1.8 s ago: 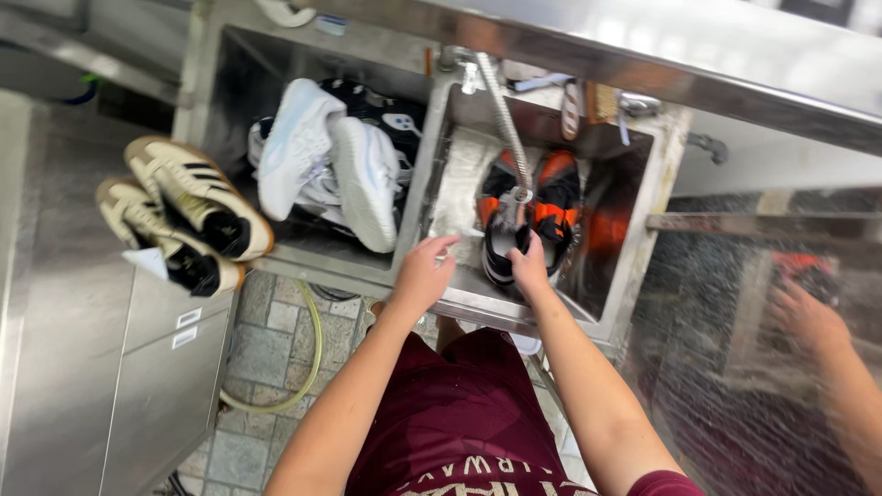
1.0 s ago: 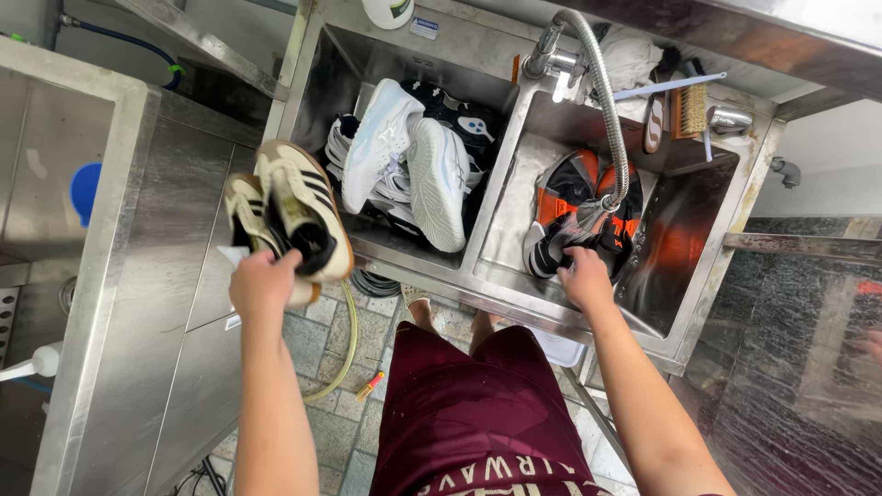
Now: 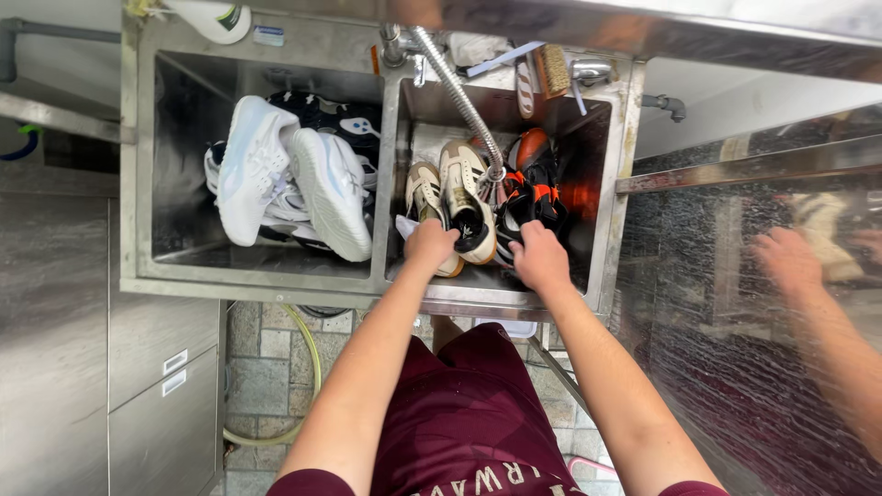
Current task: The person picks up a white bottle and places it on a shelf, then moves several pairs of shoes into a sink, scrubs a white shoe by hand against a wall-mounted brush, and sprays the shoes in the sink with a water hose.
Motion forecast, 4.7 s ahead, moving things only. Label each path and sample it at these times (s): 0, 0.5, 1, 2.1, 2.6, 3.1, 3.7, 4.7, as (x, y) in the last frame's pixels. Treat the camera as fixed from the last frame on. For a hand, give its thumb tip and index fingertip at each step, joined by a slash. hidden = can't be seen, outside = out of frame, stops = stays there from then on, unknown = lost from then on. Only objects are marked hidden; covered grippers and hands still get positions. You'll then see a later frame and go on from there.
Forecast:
pair of cream sneakers with black stripes: (452, 204) (441, 171) (443, 181) (309, 177) stops
orange and black high-top sneaker: (513, 218) (502, 214) (509, 195) (377, 184) stops
white sneaker with pale blue sole: (331, 193) (331, 193) (331, 193) (294, 193) (299, 203) (307, 200) (307, 184) (311, 194)
flexible metal faucet hose with spray head: (462, 107) (462, 107) (462, 107) (376, 81) (240, 113) (174, 106) (162, 105) (128, 108)
left hand: (457, 233)/(443, 239) (443, 217)/(441, 209) (446, 230)/(442, 223) (311, 218)/(245, 203) (253, 211)/(270, 199) (242, 205)/(272, 198) (285, 214)/(253, 196) (260, 171)/(261, 143)
right hand: (512, 242)/(523, 234) (506, 262)/(512, 247) (516, 254)/(517, 242) (386, 174)/(387, 152) (217, 144)/(224, 149) (178, 97)/(193, 101) (220, 75)/(210, 75) (273, 191)/(308, 169)

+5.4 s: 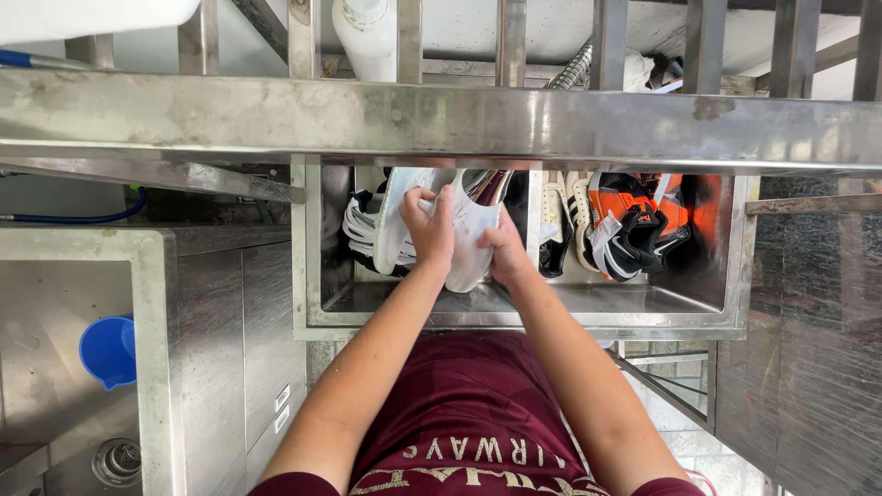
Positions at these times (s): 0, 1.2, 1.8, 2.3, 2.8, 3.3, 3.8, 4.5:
white sneaker with pale blue sole: (469, 237) (460, 243) (469, 256) (474, 251) (470, 245) (451, 235) (477, 248) (473, 243)
left hand: (452, 190)/(442, 196) (451, 189)/(436, 192) (474, 214)/(451, 174) (469, 203)/(419, 173) (488, 204)/(460, 169) (461, 234)/(443, 210) (494, 216)/(478, 222) (469, 201)/(479, 200)
right hand: (484, 238)/(477, 197) (482, 213)/(455, 205) (494, 204)/(457, 209) (487, 199)/(473, 196) (495, 209)/(486, 197) (465, 205)/(462, 213) (499, 196)/(490, 203) (501, 194)/(485, 201)

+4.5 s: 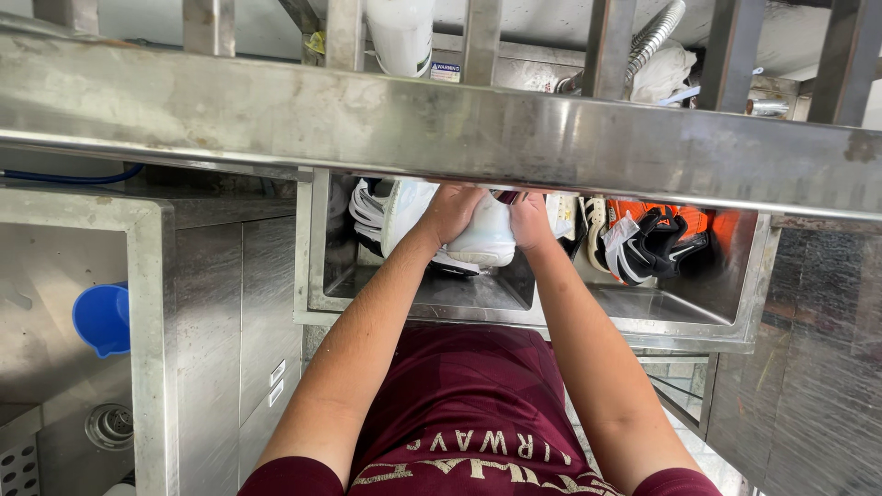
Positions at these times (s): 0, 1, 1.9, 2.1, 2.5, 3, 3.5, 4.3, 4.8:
white sneaker with pale blue sole: (482, 231) (474, 233) (469, 232) (473, 231) (479, 234) (484, 245) (475, 247) (486, 240) (521, 250)
left hand: (481, 187)/(492, 188) (485, 183)/(487, 172) (468, 194)/(481, 177) (471, 192)/(482, 177) (466, 173)/(468, 169) (500, 193)/(496, 178) (512, 208)/(505, 181) (480, 165)/(478, 156) (468, 179)/(464, 179)
right hand: (515, 182)/(497, 188) (510, 181)/(495, 179) (498, 199)/(492, 187) (499, 197)/(494, 187) (521, 197)/(505, 178) (533, 188)/(523, 162) (543, 175)/(514, 160) (499, 232)/(489, 200) (553, 248)/(514, 230)

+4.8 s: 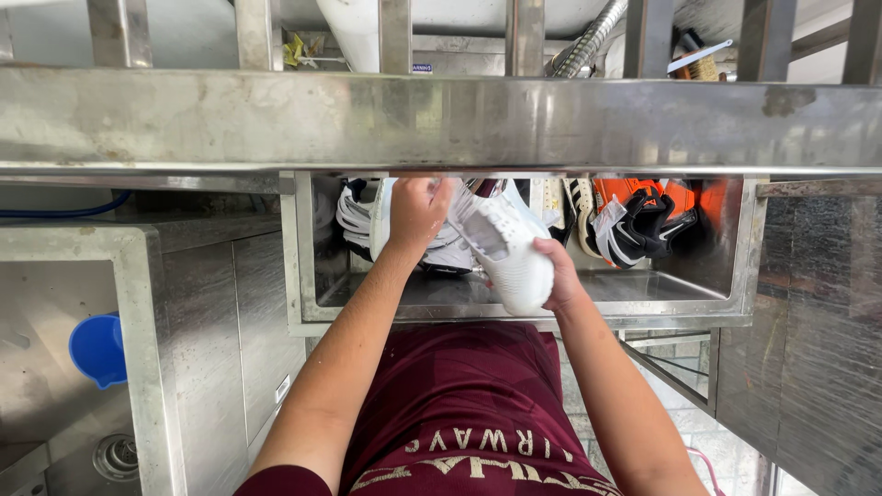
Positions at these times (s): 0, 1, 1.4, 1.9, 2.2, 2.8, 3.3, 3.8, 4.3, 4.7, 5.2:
white sneaker with pale blue sole: (507, 248) (513, 241) (514, 225) (521, 233) (481, 246) (449, 234) (446, 238) (433, 236) (449, 231) (447, 221) (447, 221)
flexible metal faucet hose with spray head: (482, 186) (482, 186) (482, 186) (482, 186) (482, 186) (482, 186) (482, 186) (482, 186) (482, 186) (511, 196) (687, 203)
left hand: (448, 182)/(445, 183) (458, 193)/(449, 194) (443, 190)/(459, 186) (469, 203)/(476, 185) (443, 204)/(438, 176) (438, 190)/(422, 155) (430, 195)/(440, 158) (439, 199)/(410, 158) (444, 220)/(430, 200) (467, 193)/(460, 160) (627, 248)/(627, 208)
right hand: (537, 243)/(499, 229) (552, 252)/(512, 232) (535, 276)/(535, 197) (543, 268)/(542, 202) (504, 258)/(505, 212) (464, 205)/(470, 190) (470, 215)/(467, 184) (542, 224)/(547, 214) (598, 229)/(610, 218) (596, 248)/(600, 237) (587, 248)/(580, 243)

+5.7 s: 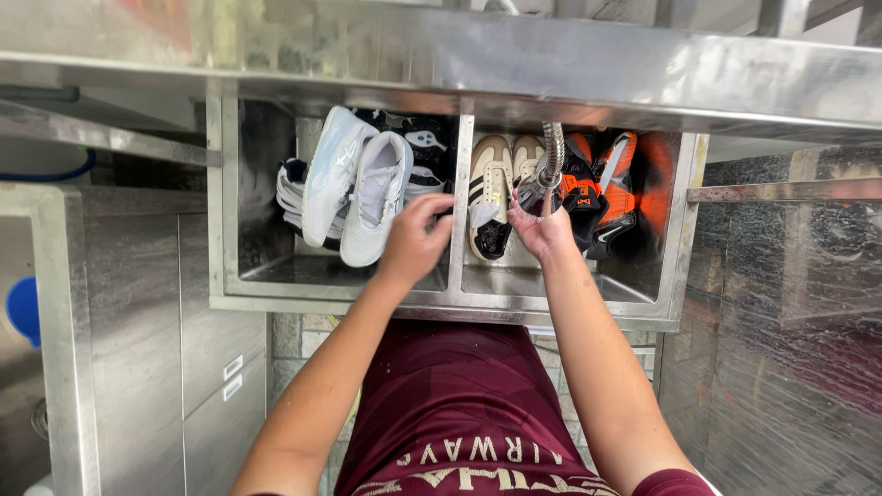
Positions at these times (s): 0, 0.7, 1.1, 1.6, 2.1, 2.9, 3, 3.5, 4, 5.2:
white sneaker with pale blue sole: (332, 174) (332, 174) (332, 174) (332, 174) (311, 168) (299, 222) (304, 233) (163, 254) outside outside
left hand: (452, 221)/(451, 201) (372, 182)/(347, 162) (351, 194)/(336, 174) (281, 260)/(269, 247) (339, 235)/(263, 202) (253, 286)/(277, 278) (252, 302)/(278, 289) (110, 336)/(168, 318) outside outside
right hand: (544, 186)/(527, 186) (556, 229)/(559, 226) (516, 188)/(531, 176) (482, 168)/(485, 166) (493, 175)/(497, 173) (349, 229)/(368, 199) (320, 226)/(326, 211) (74, 233)/(39, 294) outside outside

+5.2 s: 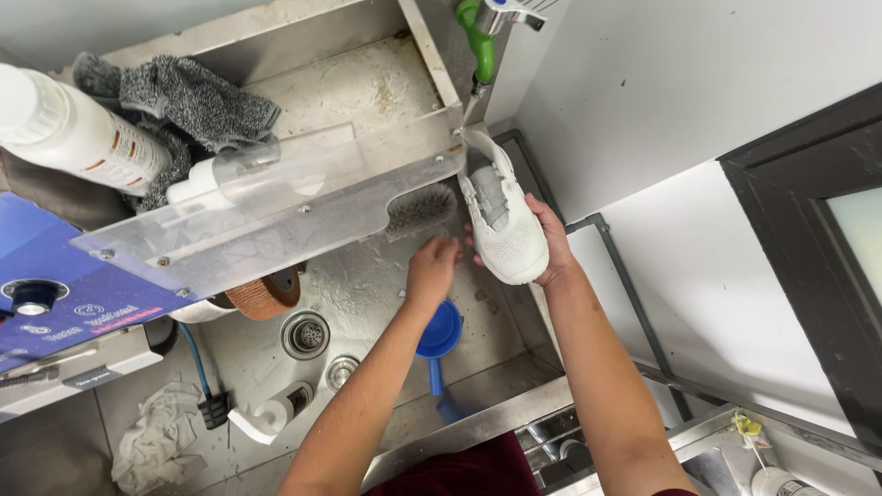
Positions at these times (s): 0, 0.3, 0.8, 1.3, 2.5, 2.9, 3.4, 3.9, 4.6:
white sneaker with pale blue sole: (500, 209) (511, 244) (457, 259) (466, 254) (473, 249) (465, 235) (477, 261) (451, 273) (613, 295)
left hand: (456, 240)/(458, 243) (455, 215)/(467, 215) (433, 182)/(432, 181) (431, 184)/(422, 179) (437, 187)/(420, 176) (457, 199)/(442, 185) (436, 233)/(425, 228) (403, 268)/(413, 274) (572, 279)/(571, 260)
right hand: (530, 200)/(485, 207) (533, 232)/(493, 232) (474, 252)/(462, 249) (478, 232)/(479, 234) (464, 220)/(476, 197) (467, 199)/(475, 182) (581, 187)/(589, 156) unknown

